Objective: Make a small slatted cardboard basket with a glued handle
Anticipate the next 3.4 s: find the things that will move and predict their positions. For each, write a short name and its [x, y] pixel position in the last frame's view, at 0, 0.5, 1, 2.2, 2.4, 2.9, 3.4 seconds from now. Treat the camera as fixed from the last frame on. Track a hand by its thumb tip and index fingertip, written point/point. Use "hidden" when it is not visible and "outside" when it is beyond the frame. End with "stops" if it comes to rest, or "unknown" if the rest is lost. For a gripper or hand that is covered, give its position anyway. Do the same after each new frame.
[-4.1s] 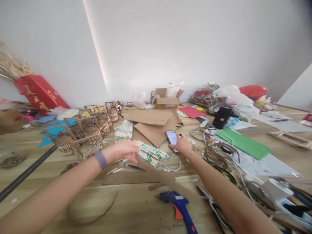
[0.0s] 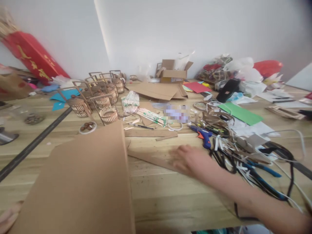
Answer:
large cardboard sheet: hidden hidden [123, 202] [150, 175] stops
long narrow cardboard strip: [163, 162] [161, 150] [152, 135] [154, 141] [152, 149] [151, 161] [154, 171]
right hand: [179, 161]/[178, 154] [174, 152]/[174, 155] [167, 141]/[167, 142] [168, 150]/[168, 150] [168, 157]/[164, 154] [167, 166]/[162, 164] [174, 176]/[170, 175]

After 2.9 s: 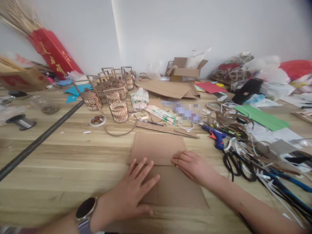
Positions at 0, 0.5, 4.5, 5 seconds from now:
long narrow cardboard strip: [160, 158] [163, 168] [113, 142] [113, 142]
left hand: [150, 212]/[158, 176] [151, 195]/[155, 173] unknown
right hand: [177, 164]/[171, 162] [185, 176]/[180, 174] outside unknown

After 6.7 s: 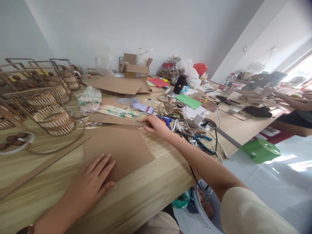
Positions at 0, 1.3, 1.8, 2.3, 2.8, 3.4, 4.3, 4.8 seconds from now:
wide cardboard strip: [117, 120] [118, 150] [117, 159] [120, 162] stops
short thin cardboard scrap: hidden [137, 143] [139, 148] [141, 152] [141, 150] [143, 140] stops
left hand: [113, 182]/[114, 163] [99, 183]/[98, 165] [93, 186]/[94, 175] [89, 185]/[98, 180] [85, 185]/[98, 179] stops
right hand: [143, 128]/[140, 125] [146, 160]/[134, 143] [146, 149]/[140, 150] [149, 158]/[144, 154] [150, 152]/[144, 153] [149, 153]/[142, 149] [152, 151]/[145, 149] [152, 151]/[146, 149]

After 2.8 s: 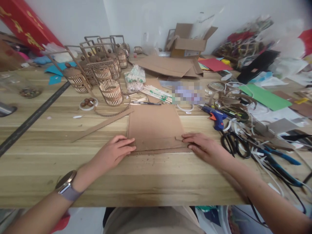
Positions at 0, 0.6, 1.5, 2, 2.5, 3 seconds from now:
short thin cardboard scrap: [180, 140] [186, 130] stops

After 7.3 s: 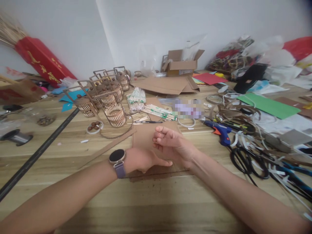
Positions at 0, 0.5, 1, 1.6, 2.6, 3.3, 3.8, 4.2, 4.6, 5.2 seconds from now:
wide cardboard strip: [165, 168] [168, 167] [167, 168] [166, 168] [174, 168] stops
black pen: [153, 122] [153, 122] [145, 121] [171, 115] [201, 174] [214, 181] [196, 178] [208, 174] [247, 179] [201, 178]
left hand: [144, 168]/[170, 164] [144, 166]/[171, 164] [149, 166]/[172, 164] [142, 164]/[172, 163] [158, 162]/[185, 163] [160, 167]/[186, 163] [160, 168]/[185, 165] [159, 168]/[186, 164] [158, 166]/[187, 165] [159, 165]/[184, 164]
right hand: [157, 141]/[157, 130] [153, 127]/[154, 125] [154, 123]/[153, 121] [166, 115]/[164, 113] [196, 167]/[194, 170] [195, 171]/[189, 172] [181, 171]/[179, 176] [192, 169]/[190, 172] [218, 168]/[217, 172] [184, 171]/[181, 175]

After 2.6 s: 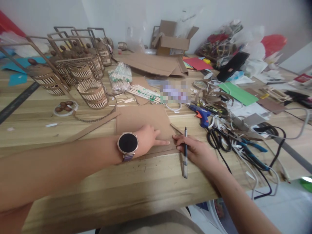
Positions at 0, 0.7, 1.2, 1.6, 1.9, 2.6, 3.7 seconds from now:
wide cardboard strip: [159, 148] [156, 149] [156, 150] [159, 149] [160, 148] [158, 149] [150, 149]
black pen: [186, 152] [201, 158] [184, 157] [195, 152] [225, 153] [189, 157] [206, 164]
left hand: [144, 143]/[169, 143] [145, 148]/[170, 144] [146, 149]/[170, 145] [145, 149]/[170, 144] [143, 148]/[171, 145] [144, 147]/[168, 145] [130, 150]/[166, 146]
right hand: [179, 146]/[177, 149] [179, 150]/[174, 151] [166, 151]/[164, 155] [176, 148]/[173, 151] [198, 145]/[197, 149] [169, 150]/[166, 154] [189, 147]/[185, 140]

